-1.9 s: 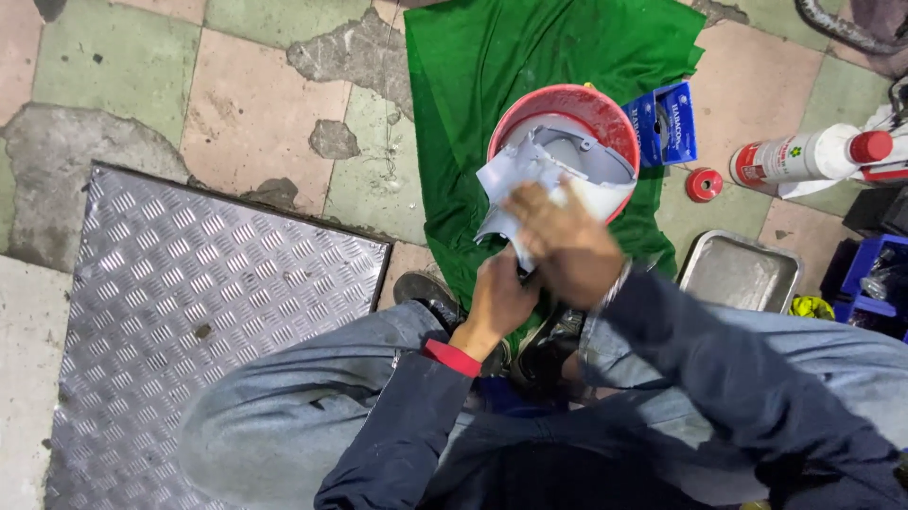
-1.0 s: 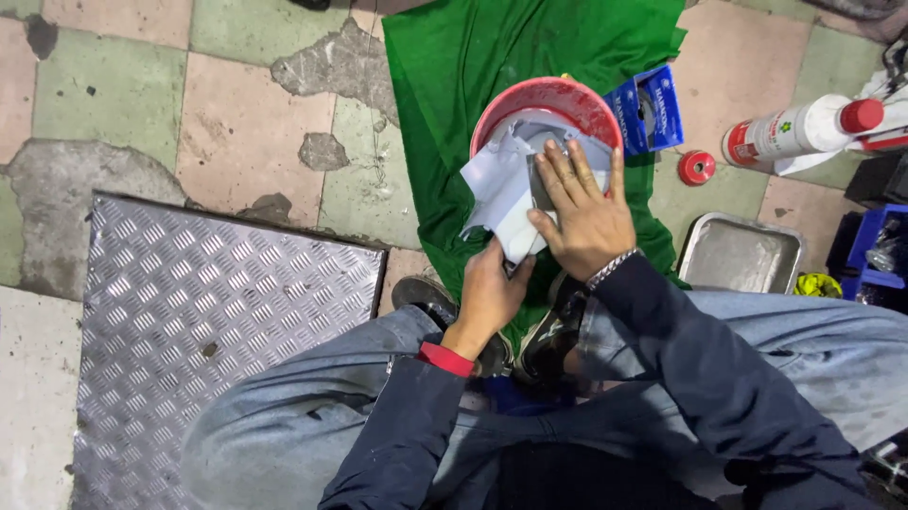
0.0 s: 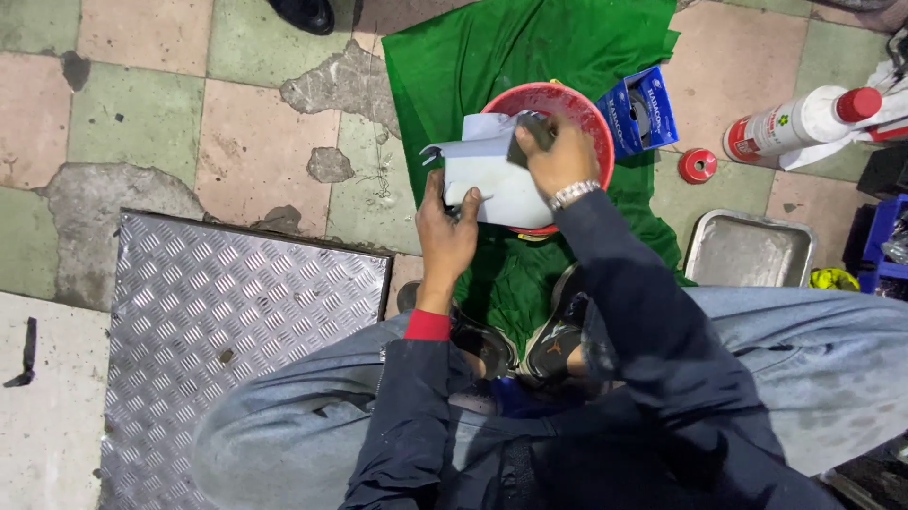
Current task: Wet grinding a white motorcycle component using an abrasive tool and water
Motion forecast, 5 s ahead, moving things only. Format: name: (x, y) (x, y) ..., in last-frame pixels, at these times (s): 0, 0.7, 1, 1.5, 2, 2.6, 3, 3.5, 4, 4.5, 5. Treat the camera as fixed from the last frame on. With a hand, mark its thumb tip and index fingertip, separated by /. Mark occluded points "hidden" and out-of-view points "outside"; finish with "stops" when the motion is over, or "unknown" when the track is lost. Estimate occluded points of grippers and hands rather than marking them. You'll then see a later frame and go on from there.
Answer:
dark sandpaper piece: (529, 140) (538, 156) (544, 145) (532, 156) (529, 156) (519, 149) (523, 160) (516, 158) (518, 161) (506, 171) (516, 152)
right hand: (520, 135)/(542, 131) (525, 150)/(549, 139) (526, 138)/(556, 110) (514, 154)/(547, 100) (528, 173)/(527, 146) (517, 168)/(522, 132) (520, 186)/(525, 145) (512, 177)/(516, 139) (515, 184)/(515, 162) (490, 193)/(505, 147) (497, 217)/(520, 129)

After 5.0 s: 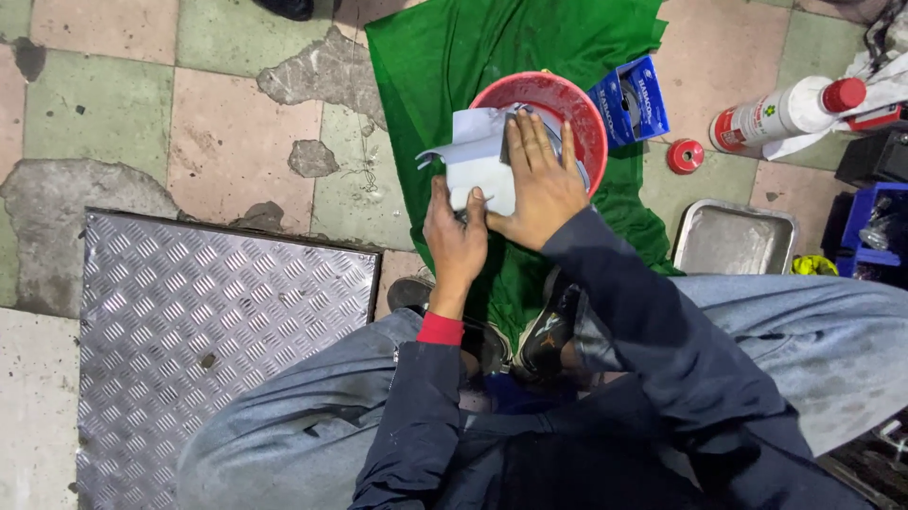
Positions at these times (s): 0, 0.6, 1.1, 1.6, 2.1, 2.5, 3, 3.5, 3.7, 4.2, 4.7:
dark sandpaper piece: (508, 146) (517, 172) (519, 157) (520, 189) (520, 171) (518, 167) (538, 158) (529, 144) (524, 140) (546, 58) hidden
left hand: (479, 191)/(444, 175) (501, 192)/(482, 213) (503, 193)/(486, 218) (504, 189)/(487, 214) (504, 188)/(489, 212) (503, 188)/(488, 210) (498, 188)/(484, 213) (494, 190)/(474, 206) (481, 170)/(439, 157) (460, 151)/(419, 143) (450, 199)/(421, 172)
right hand: (490, 214)/(511, 122) (505, 184)/(518, 146) (509, 183)/(530, 121) (536, 214)/(528, 138) (541, 221)/(523, 143) (540, 211)/(523, 128) (531, 162)/(540, 136) (521, 138)/(540, 131) (521, 129)/(538, 126) (539, 70)/(555, 52) (511, 148)/(514, 135)

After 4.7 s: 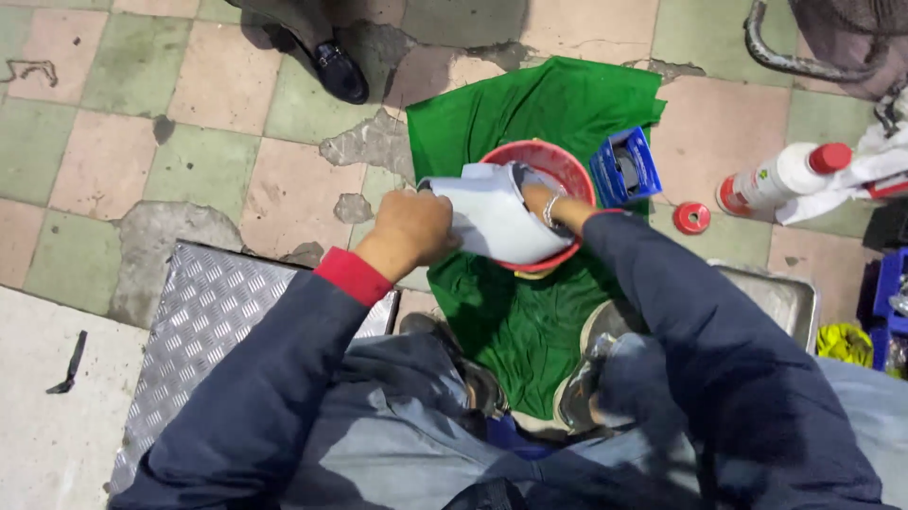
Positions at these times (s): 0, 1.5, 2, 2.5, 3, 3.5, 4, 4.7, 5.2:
dark sandpaper piece: hidden (521, 188) (524, 200) (523, 193) (528, 205) (525, 179) (532, 198) stops
left hand: (453, 239)/(429, 216) (486, 220)/(453, 217) (480, 215)/(447, 213) stops
right hand: (521, 206)/(524, 195) (503, 184)/(518, 178) (508, 195)/(526, 189) (507, 189)/(524, 184) (509, 203)/(531, 194) (504, 178)/(523, 172) (511, 194)/(532, 188) stops

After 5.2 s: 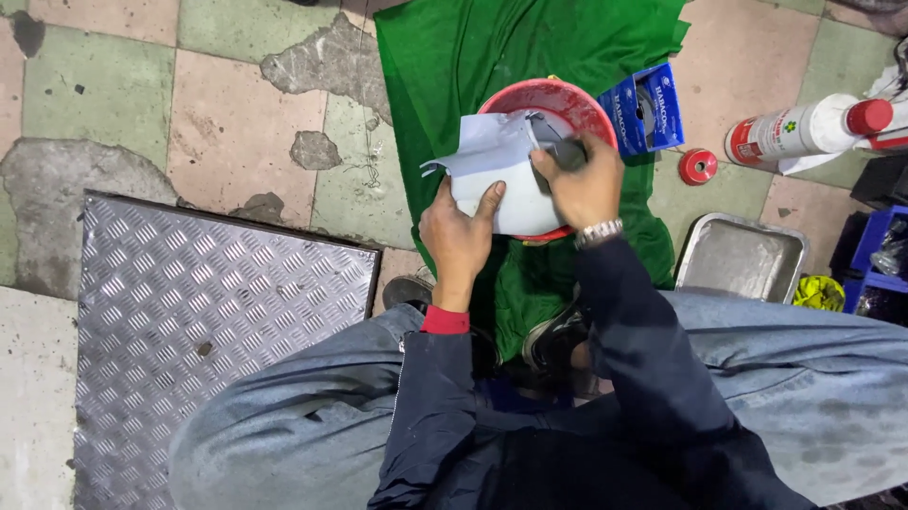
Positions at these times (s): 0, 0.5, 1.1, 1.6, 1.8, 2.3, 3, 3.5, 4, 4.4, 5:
dark sandpaper piece: (562, 157) (556, 140) (566, 161) (558, 137) (571, 157) (577, 164) (545, 126) (562, 145) (542, 113) (566, 148) (577, 161)
right hand: (538, 154)/(560, 149) (532, 136)/(554, 131) (542, 154)/(562, 157) (533, 138)/(556, 131) (545, 158)/(567, 152) (557, 171)/(568, 155) (537, 142)/(545, 122) (549, 156)/(567, 130) (527, 131)/(543, 102) (549, 158)/(564, 143) (561, 177)/(571, 164)

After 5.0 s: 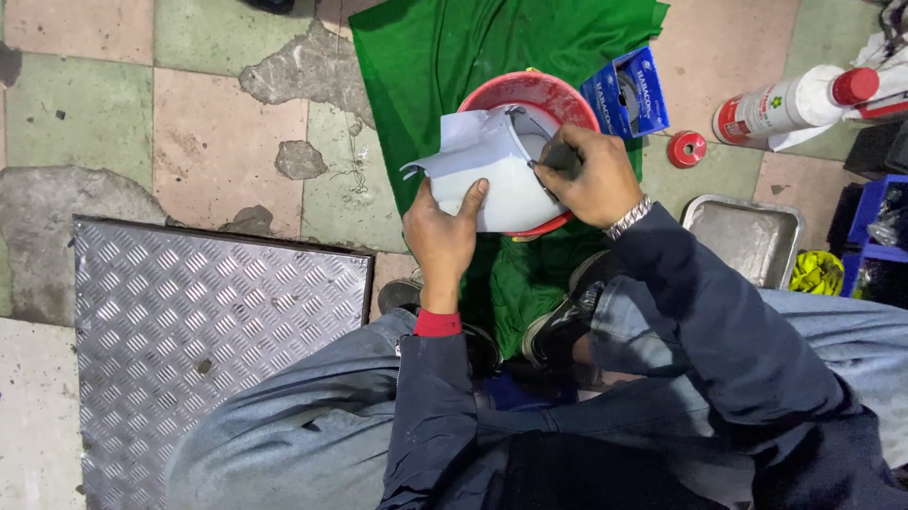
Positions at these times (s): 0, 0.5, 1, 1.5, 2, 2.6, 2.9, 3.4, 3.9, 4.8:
dark sandpaper piece: (558, 157) (594, 197) (591, 202) (589, 202) (575, 191) (570, 188) stops
right hand: (543, 174)/(551, 161) (577, 195)/(584, 183) (568, 191)/(567, 191) (567, 187)/(568, 189) (552, 176)/(554, 178) (550, 181)/(552, 180) (547, 179)/(548, 177) (549, 184)/(552, 181) (554, 183)/(559, 182) (548, 179)/(553, 178)

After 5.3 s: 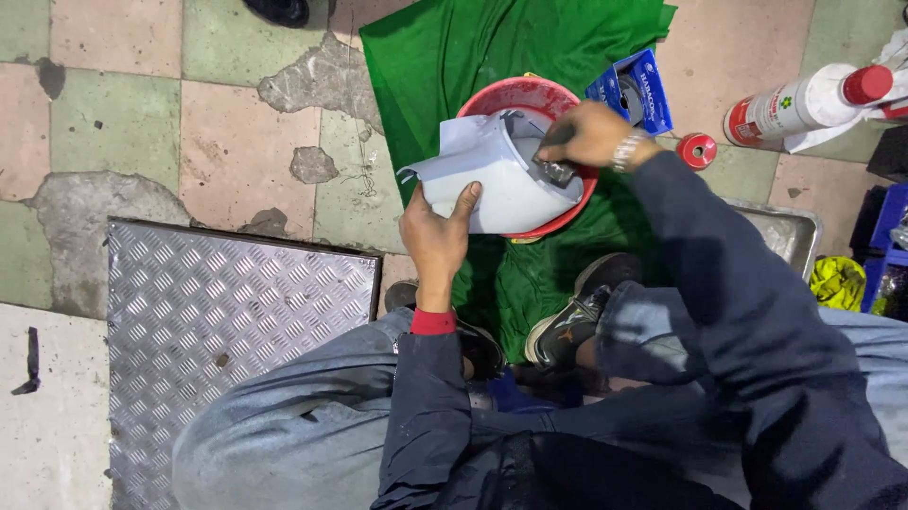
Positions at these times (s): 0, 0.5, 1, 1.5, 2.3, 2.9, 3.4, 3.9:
white plastic motorcycle cowl: (495, 173) (494, 171) (502, 179) (494, 174) (509, 176) (499, 175) (524, 181) (515, 196)
dark sandpaper piece: (558, 164) (546, 152) (489, 149) (467, 161) (472, 161) (475, 161) (502, 205) (520, 190)
left hand: (480, 189)/(440, 180) (480, 184)/(442, 177) (490, 194)/(446, 175) (486, 216)/(455, 181) (475, 203)/(465, 196) (487, 207)/(471, 191) (537, 244)/(528, 240) (532, 266)/(520, 268)
right hand: (541, 156)/(549, 145) (534, 139)/(529, 129) (483, 155)/(501, 91) (469, 180)/(464, 145) (441, 206)/(430, 167) (483, 183)/(472, 154) (506, 231)/(485, 206) (519, 221)/(503, 195)

